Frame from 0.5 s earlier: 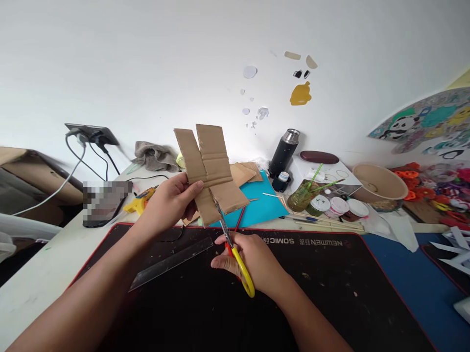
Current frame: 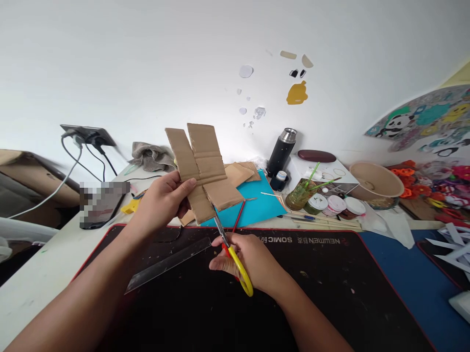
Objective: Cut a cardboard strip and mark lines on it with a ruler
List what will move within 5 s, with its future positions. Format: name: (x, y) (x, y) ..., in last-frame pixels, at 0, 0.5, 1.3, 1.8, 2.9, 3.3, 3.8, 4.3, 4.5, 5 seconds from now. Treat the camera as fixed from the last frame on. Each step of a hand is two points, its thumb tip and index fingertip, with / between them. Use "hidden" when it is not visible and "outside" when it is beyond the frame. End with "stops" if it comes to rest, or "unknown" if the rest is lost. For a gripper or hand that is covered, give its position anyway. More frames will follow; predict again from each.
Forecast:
red and yellow scissors: (228, 246) (227, 247) (229, 252) (229, 252) (227, 252) (227, 252) (227, 252) (226, 252) (225, 256) (221, 260)
narrow cardboard strip: (189, 176) (194, 178) (196, 180) (194, 180) (193, 179) (194, 180) (185, 173) (183, 173) (186, 175) (178, 172)
wide creased cardboard piece: (211, 167) (215, 173) (218, 173) (216, 172) (217, 168) (219, 173) (209, 164) (207, 160) (211, 164) (203, 160)
left hand: (201, 180)/(195, 187) (205, 186)/(199, 191) (209, 187)/(203, 190) (208, 186)/(203, 190) (208, 180)/(199, 191) (204, 181)/(199, 190) (195, 175)/(192, 183) (196, 178)/(194, 180) (193, 176)/(192, 181) (185, 170)/(183, 176)
right hand: (200, 269)/(212, 250) (200, 272)/(211, 248) (201, 274)/(211, 255) (200, 277)/(211, 257) (207, 276)/(206, 254) (204, 280)/(204, 252) (204, 284)/(203, 252) (205, 282)/(202, 251) (203, 292)/(198, 255) (211, 283)/(194, 261)

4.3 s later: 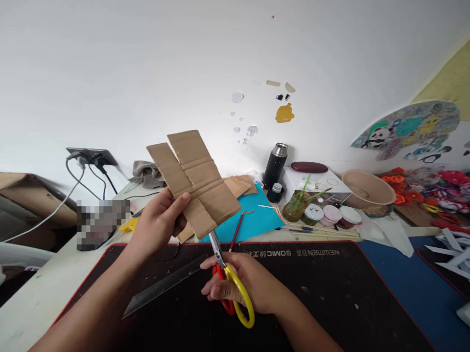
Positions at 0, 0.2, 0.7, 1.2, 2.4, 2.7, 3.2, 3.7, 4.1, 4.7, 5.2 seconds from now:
red and yellow scissors: (224, 268) (223, 273) (219, 277) (225, 263) (231, 263) (231, 265) (239, 272) (238, 267) (237, 270) (239, 273) (236, 275)
narrow cardboard strip: (181, 191) (184, 193) (176, 190) (184, 195) (200, 205) (203, 206) (206, 214) (205, 214) (203, 216) stops
wide creased cardboard piece: (203, 177) (208, 181) (200, 178) (208, 184) (222, 196) (224, 196) (228, 199) (226, 198) (225, 204) stops
left hand: (193, 195)/(192, 197) (191, 194)/(190, 197) (183, 188)/(181, 194) (196, 196)/(193, 201) (214, 209)/(205, 217) (216, 213)/(204, 226) (220, 219)/(205, 240) (208, 199)/(199, 212) stops
right hand: (202, 301)/(200, 269) (200, 312)/(196, 273) (208, 300)/(192, 280) (212, 267)/(201, 266) (210, 260)/(208, 266) (201, 266)/(211, 273) (205, 261)/(213, 281) (208, 263)/(225, 287) (206, 268)/(222, 285) (209, 272)/(214, 279) (207, 275)/(215, 278)

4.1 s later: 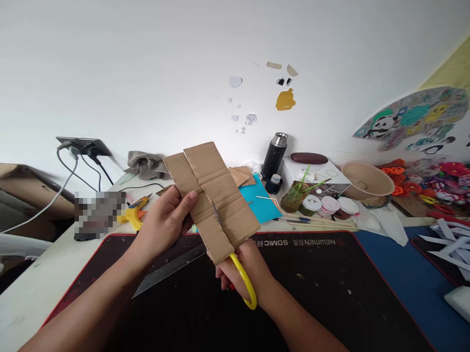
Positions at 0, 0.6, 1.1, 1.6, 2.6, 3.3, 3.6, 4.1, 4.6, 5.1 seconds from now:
red and yellow scissors: (234, 259) (235, 261) (233, 264) (231, 265) hidden (227, 264) (229, 260) (223, 256) stops
wide creased cardboard piece: (221, 194) (220, 193) (220, 195) (222, 195) (222, 195) (224, 203) (223, 202) (221, 206) (219, 204) (218, 203)
left hand: (203, 188)/(195, 202) (202, 192)/(195, 204) (202, 192)/(196, 201) (207, 191)/(200, 200) (204, 193)/(197, 204) (204, 193)/(200, 201) (204, 189)/(203, 200) (201, 190)/(199, 200) (201, 189)/(202, 198) (196, 187)/(198, 191)
right hand: (203, 258)/(218, 274) (206, 261)/(211, 267) stops

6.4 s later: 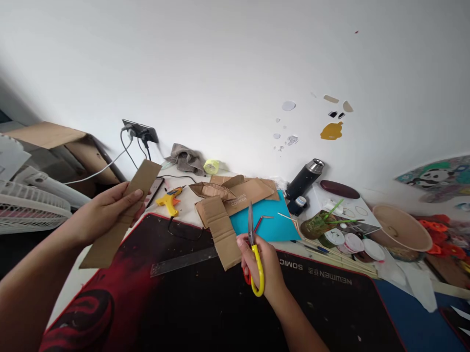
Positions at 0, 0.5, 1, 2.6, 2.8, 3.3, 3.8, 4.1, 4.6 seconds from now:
red and yellow scissors: (253, 249) (244, 235) (236, 237) (168, 247) (222, 246) (262, 247) (272, 243) (268, 245) (267, 247)
narrow cardboard strip: (123, 215) (100, 230) hidden (110, 228) (170, 225) (247, 218) (244, 222) (248, 230) (245, 229)
wide creased cardboard piece: (221, 231) (221, 231) (221, 230) (137, 244) stops
left hand: (151, 191)/(142, 199) (134, 214)/(127, 217) unknown
right hand: (237, 236)/(236, 242) (232, 230)/(240, 226) (223, 233)/(235, 229) (139, 248)/(159, 252) (207, 236)/(208, 245) (247, 233)/(249, 240) (262, 231)/(253, 236) (253, 234)/(252, 240) (253, 235)/(254, 244)

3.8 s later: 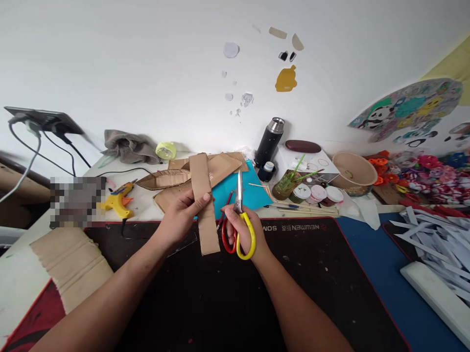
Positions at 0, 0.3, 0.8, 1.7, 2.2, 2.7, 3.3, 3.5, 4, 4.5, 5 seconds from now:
red and yellow scissors: (239, 216) (236, 219) (235, 222) (235, 222) (223, 233) (220, 236) (226, 230) (226, 230) (240, 219) (261, 212) (259, 213)
narrow cardboard strip: (204, 203) (210, 211) (207, 211) (195, 199) (201, 208) (195, 215) (187, 206) (189, 204) (191, 200) (225, 174) (221, 175)
left hand: (211, 195)/(212, 200) (220, 202)/(218, 207) (216, 199)/(216, 205) (201, 188)/(200, 197) (206, 195)/(205, 191) (196, 186)/(195, 187) (169, 171)/(176, 170) (167, 171)/(176, 172) (171, 178)/(169, 182) (152, 181)/(150, 177) (178, 186)/(177, 187)
right hand: (224, 208)/(221, 214) (216, 214)/(220, 219) (217, 215)/(222, 222) (220, 213)/(218, 219) (201, 232)/(212, 237) (198, 237)/(210, 243) (205, 226)/(213, 236) (206, 224)/(215, 233) (225, 208)/(229, 219) (249, 196)/(254, 215) (249, 196)/(253, 217)

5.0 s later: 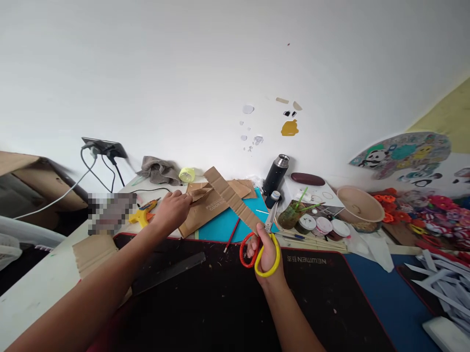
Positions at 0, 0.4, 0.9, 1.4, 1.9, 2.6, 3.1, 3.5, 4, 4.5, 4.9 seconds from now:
red and yellow scissors: (265, 237) (262, 234) (253, 237) (256, 235) (258, 233) (252, 240) (252, 243) (249, 246) (247, 249) stops
narrow cardboard strip: (234, 199) (224, 207) (218, 230) (218, 234) (208, 218) (234, 237) (234, 239) (232, 240) (228, 243) stops
cardboard boat model: (191, 197) (216, 232) (213, 236) (212, 236) (193, 225) (236, 231) (237, 233) (236, 236) (232, 238) stops
left hand: (194, 205)/(194, 206) (215, 247)/(217, 248) (211, 231)/(213, 218) (212, 238)/(210, 236) (211, 220)/(203, 223) (236, 239)/(234, 229) (236, 242)/(236, 226) (236, 241)/(227, 238) (236, 238)/(228, 240) (235, 237)/(223, 243) (234, 234)/(232, 236)
right hand: (257, 220)/(259, 240) (254, 220)/(254, 242) (241, 225)/(242, 240) (246, 222)/(247, 238) (250, 220)/(245, 226) (245, 223)/(245, 238) (243, 224)/(246, 238) (239, 228)/(244, 240) (235, 232)/(239, 240) stops

